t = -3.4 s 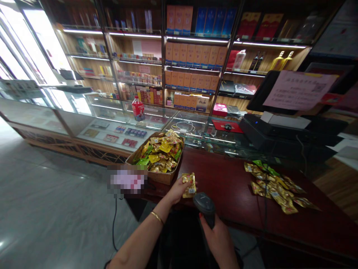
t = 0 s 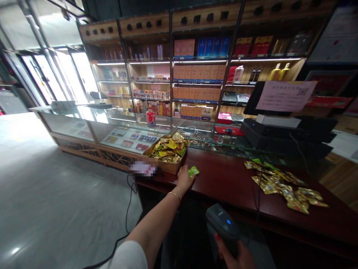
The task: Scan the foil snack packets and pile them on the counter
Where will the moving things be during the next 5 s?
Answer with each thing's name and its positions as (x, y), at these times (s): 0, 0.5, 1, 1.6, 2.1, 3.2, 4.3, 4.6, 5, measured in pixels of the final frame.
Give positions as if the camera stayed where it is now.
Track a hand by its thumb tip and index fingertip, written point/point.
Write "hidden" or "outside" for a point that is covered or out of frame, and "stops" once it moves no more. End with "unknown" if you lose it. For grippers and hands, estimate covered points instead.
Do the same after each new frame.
black handheld barcode scanner: (223, 226) (227, 217) (222, 201) (209, 201) (207, 196) hidden hidden (218, 193) (217, 194)
green foil snack packet: (194, 172) (193, 173) (195, 168) (188, 163) (189, 161) (233, 153) stops
gold foil snack packet with red mark: hidden hidden hidden hidden hidden hidden (191, 160) (191, 168) (192, 175)
left hand: (194, 174)/(188, 165) (188, 178)/(195, 174) (196, 177)/(192, 165) (187, 175)/(193, 168) (188, 174)/(192, 169) (223, 169)/(225, 162) (189, 158)/(189, 161) (187, 171)/(193, 169) (184, 177)/(191, 176)
right hand: (218, 232)/(219, 245) (221, 231)/(220, 226) (220, 207)/(219, 206) (207, 205)/(207, 206) (207, 200)/(207, 199) unknown

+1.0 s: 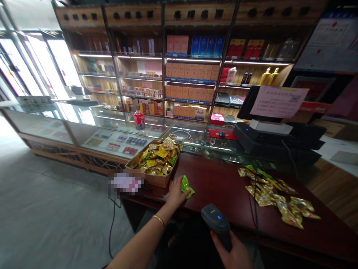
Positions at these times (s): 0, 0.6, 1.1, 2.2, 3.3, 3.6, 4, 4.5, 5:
black handheld barcode scanner: (217, 223) (203, 222) (201, 217) hidden hidden (212, 212) (211, 213) (212, 215) (207, 213)
green foil snack packet: (187, 187) (178, 179) (180, 177) (229, 166) stops
gold foil snack packet with red mark: hidden hidden hidden hidden (182, 173) (182, 183) (184, 189) stops
left hand: (188, 191)/(184, 176) (179, 189)/(184, 180) (180, 188)/(183, 181) (218, 182)/(219, 173) (180, 171)/(180, 173) (178, 185)/(185, 184) (175, 191)/(183, 190) (175, 190)/(180, 192) (176, 188)/(181, 188)
right hand: (215, 232)/(214, 228) (201, 230)/(201, 229) (201, 223)/(200, 219) unknown

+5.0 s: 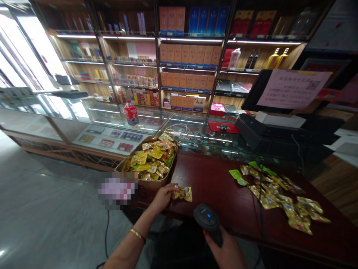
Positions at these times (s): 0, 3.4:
black handheld barcode scanner: (208, 222) (211, 231)
left hand: (173, 193)/(180, 193) (182, 191)/(188, 193)
right hand: (208, 231)/(207, 224) (208, 243)/(207, 235)

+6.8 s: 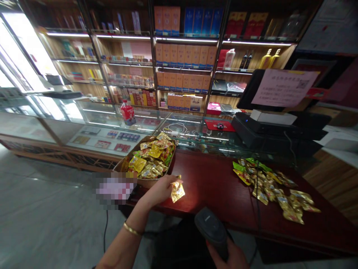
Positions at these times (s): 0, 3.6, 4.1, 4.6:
gold foil snack packet: (177, 190) (238, 180) hidden hidden
gold foil snack packet: hidden (215, 185) (235, 184) (235, 184)
left hand: (171, 186)/(182, 182) (215, 184)/(214, 181) (195, 171)/(200, 167) (145, 167)/(143, 157)

